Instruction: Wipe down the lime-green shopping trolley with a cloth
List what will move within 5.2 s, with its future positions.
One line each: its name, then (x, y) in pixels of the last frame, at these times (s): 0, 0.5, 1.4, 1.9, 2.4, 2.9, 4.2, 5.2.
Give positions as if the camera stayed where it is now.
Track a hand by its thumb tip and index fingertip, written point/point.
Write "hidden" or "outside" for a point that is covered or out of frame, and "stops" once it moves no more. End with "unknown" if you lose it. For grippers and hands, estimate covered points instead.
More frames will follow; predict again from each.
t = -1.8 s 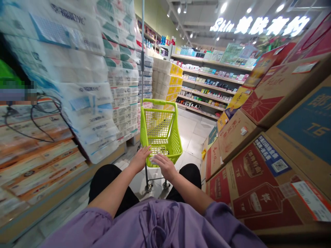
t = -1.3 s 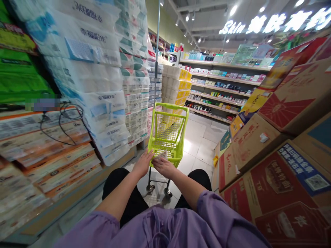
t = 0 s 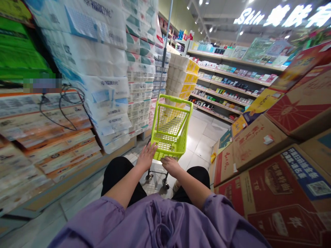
small whitish cloth: (164, 159) (166, 152) (165, 160) (166, 157) (172, 150) (168, 151) (162, 153) (165, 144)
left hand: (148, 157)/(157, 146) (149, 156)/(158, 147) (150, 154)/(156, 146) (149, 155)/(156, 147) (150, 155)/(157, 146) (144, 151)/(150, 141) (153, 162)/(158, 149) (142, 158)/(148, 147)
right hand: (162, 164)/(160, 164) (168, 159)/(163, 155) (167, 165)/(163, 163) (168, 163)/(164, 161) (179, 155)/(170, 148) (174, 157)/(168, 154) (163, 161)/(160, 151) (167, 149)/(166, 143)

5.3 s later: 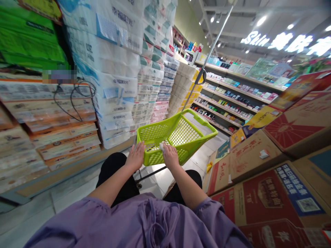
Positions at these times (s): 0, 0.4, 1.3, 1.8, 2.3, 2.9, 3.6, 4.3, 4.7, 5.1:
lime-green shopping trolley: (173, 140) (172, 142) (172, 141) (172, 139) (174, 140) (180, 143) (178, 143) (174, 142) (171, 141) (170, 140)
small whitish cloth: (162, 146) (150, 157) (151, 158) (176, 145) (179, 146) (163, 150) (158, 154) (169, 154) (170, 151) (178, 146)
left hand: (140, 157)/(147, 147) (138, 160)/(144, 150) (141, 159)/(147, 151) (144, 155)/(149, 148) (143, 153)/(149, 146) (149, 153)/(156, 143) (148, 153)/(153, 143) (146, 149)/(149, 140) (152, 151)/(158, 142) (150, 151)/(157, 142)
right hand: (164, 152)/(162, 145) (153, 161)/(147, 158) (153, 161)/(148, 158) (176, 147)/(172, 146) (178, 148)/(176, 149) (164, 155)/(161, 151) (160, 159)/(157, 157) (166, 158)/(165, 155) (171, 155)/(169, 151) (180, 151)/(177, 147)

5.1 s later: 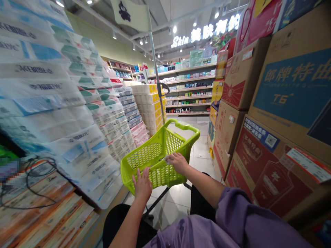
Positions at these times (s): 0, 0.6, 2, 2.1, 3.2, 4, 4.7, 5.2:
lime-green shopping trolley: (159, 158) (158, 158) (161, 158) (160, 158) (158, 159) (158, 159) (158, 157) (151, 162)
small whitish cloth: (168, 159) (182, 144) (159, 177) (159, 175) (177, 153) (163, 161) (173, 150) (167, 156)
left hand: (146, 181)/(148, 168) (147, 181)/(148, 168) (148, 183)/(150, 168) (149, 183)/(150, 168) (149, 182)/(150, 168) (148, 183)/(149, 168) (144, 177)/(144, 165) (165, 159)/(164, 150)
right hand: (172, 163)/(168, 161) (187, 148)/(181, 144) (164, 179)/(159, 177) (164, 179)/(159, 178) (182, 156)/(176, 152) (166, 164)/(163, 161) (177, 155)/(172, 151) (170, 156)/(165, 151)

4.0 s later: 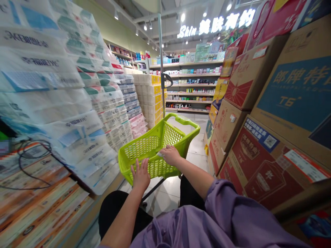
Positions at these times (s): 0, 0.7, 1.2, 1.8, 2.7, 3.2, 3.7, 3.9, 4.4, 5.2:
lime-green shopping trolley: (157, 151) (156, 150) (150, 153) (147, 154) (139, 159) (140, 158) (139, 158) (139, 158) (137, 160) (141, 162)
small whitish cloth: (161, 154) (172, 144) (166, 149) (160, 148) (152, 167) (154, 176) (154, 170) (155, 168) (160, 153) (162, 157)
left hand: (145, 173)/(147, 159) (141, 167)/(142, 156) (164, 152)/(164, 142) (157, 159)/(158, 148) (154, 181)/(154, 167) (157, 181)/(157, 174) unknown
right hand: (165, 156)/(162, 154) (175, 148)/(171, 145) (169, 149)/(164, 144) (173, 146)/(172, 144) (163, 152)/(165, 150) (163, 151)/(165, 150) (162, 152)/(164, 151) (162, 152)/(164, 150) (165, 153)/(162, 148) (175, 155)/(177, 162)

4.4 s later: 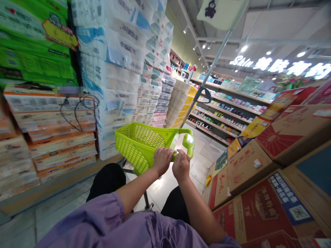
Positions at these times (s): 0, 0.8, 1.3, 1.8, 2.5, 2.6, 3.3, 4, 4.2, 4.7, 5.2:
lime-green shopping trolley: (151, 147) (154, 151) (164, 149) (173, 149) (172, 150) (172, 149) (168, 147) stops
small whitish cloth: (170, 153) (171, 158) (164, 154) (170, 154) (161, 145) (164, 145) (164, 144) (164, 136) (168, 139) (171, 140) (168, 143)
left hand: (172, 153)/(172, 153) (169, 158)/(171, 161) (159, 149)/(162, 153) (168, 153)/(168, 155) (160, 146)/(160, 146) (163, 147)/(163, 145) (170, 152)/(176, 146) (164, 143)/(167, 141) (170, 147)/(173, 144) (172, 140)/(172, 142) (163, 135)/(163, 131)
right hand: (176, 156)/(175, 149) (185, 162)/(183, 170) (188, 162)/(183, 156) (176, 156)/(175, 150) (189, 154)/(188, 157) (186, 154)/(186, 158) (175, 152)/(175, 154) (176, 153)/(174, 151) (175, 152)/(174, 151) (177, 148)/(178, 142) (170, 148)/(169, 141)

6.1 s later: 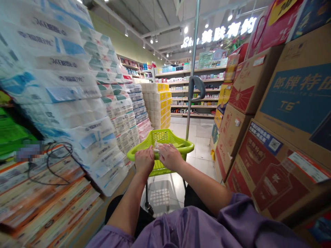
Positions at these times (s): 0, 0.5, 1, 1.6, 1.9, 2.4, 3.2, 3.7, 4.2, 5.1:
small whitish cloth: (158, 147) (157, 148) (158, 146) (157, 150) (156, 148) hidden hidden (150, 156) (150, 158) (151, 159)
left hand: (151, 151)/(152, 147) (154, 156)/(154, 149) (155, 156)/(153, 147) (155, 157)/(158, 150) (169, 157)/(169, 147) (161, 157)/(160, 148) (154, 158)/(153, 149) (151, 157)/(149, 152) (150, 158)/(149, 155) (153, 158)/(154, 155)
right hand: (161, 154)/(157, 150) (162, 154)/(157, 149) (158, 153)/(156, 146) (170, 148)/(167, 143) (171, 148)/(169, 144) (173, 149)/(170, 144) (161, 156)/(161, 147) (163, 156)/(161, 149) (156, 161)/(154, 154) (159, 160)/(156, 154)

